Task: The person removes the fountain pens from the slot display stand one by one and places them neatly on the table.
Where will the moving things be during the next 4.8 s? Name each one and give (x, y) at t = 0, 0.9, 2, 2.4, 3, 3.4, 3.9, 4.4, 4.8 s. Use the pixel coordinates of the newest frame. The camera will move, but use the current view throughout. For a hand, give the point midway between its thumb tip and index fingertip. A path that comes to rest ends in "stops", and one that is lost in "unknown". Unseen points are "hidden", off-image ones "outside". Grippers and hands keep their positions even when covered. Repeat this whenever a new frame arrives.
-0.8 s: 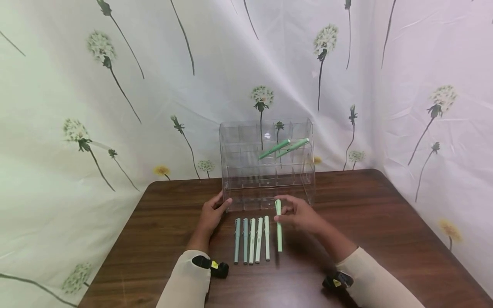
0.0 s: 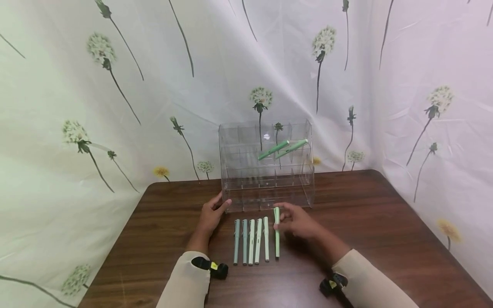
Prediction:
right hand: (264, 216) (262, 220) (261, 223) (261, 222) (262, 221) (266, 221) (268, 216) (270, 202) (273, 186)

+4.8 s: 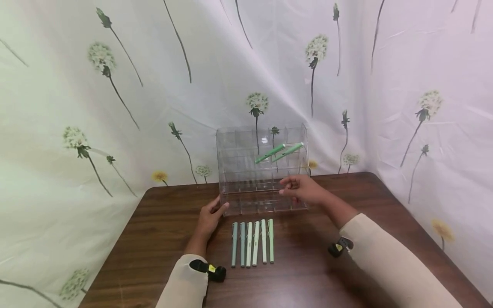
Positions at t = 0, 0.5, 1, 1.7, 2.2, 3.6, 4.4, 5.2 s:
dark green fountain pen: (270, 153) (270, 153) (270, 153) (270, 153) (271, 153) (273, 149) (279, 142) (288, 161)
right hand: (270, 189) (273, 166) (275, 153) (271, 147) (267, 147) (266, 147) (273, 141) (278, 154)

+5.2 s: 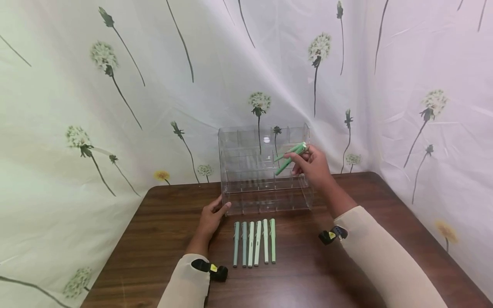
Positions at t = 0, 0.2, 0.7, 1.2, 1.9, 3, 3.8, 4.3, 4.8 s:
dark green fountain pen: (290, 161) (292, 170) (288, 184) (293, 199) (291, 215) (286, 231) (284, 235) (282, 237) (282, 239)
right hand: (280, 154) (282, 162) (278, 183) (279, 184) (277, 199) (272, 215) (269, 219) (268, 223) (267, 224)

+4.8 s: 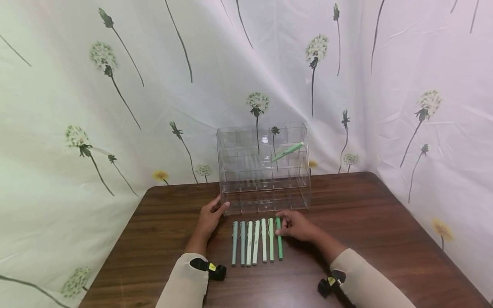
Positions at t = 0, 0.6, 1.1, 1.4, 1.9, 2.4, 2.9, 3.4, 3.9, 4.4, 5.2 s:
right hand: (266, 223) (266, 221) (268, 219) (271, 216) (274, 210) (276, 200) (283, 171) (292, 151) (290, 146) (286, 145) (284, 147)

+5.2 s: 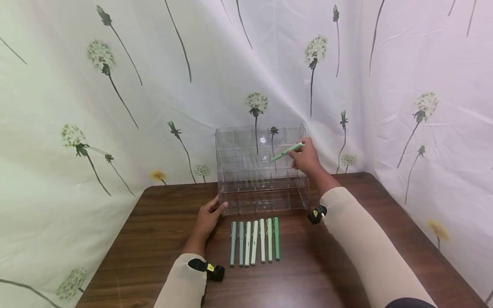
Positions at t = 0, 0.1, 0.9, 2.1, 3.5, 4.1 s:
mint green fountain pen: (287, 151) (288, 151) (292, 148) (303, 159) (291, 215) (289, 227)
right hand: (283, 148) (282, 147) (287, 144) (293, 153) (276, 197) (275, 212)

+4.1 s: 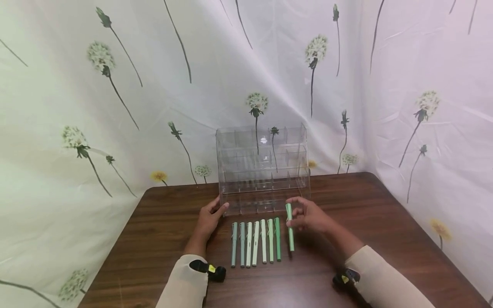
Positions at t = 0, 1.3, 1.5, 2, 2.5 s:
mint green fountain pen: (290, 228) (288, 234) (287, 235) stops
right hand: (276, 212) (275, 220) stops

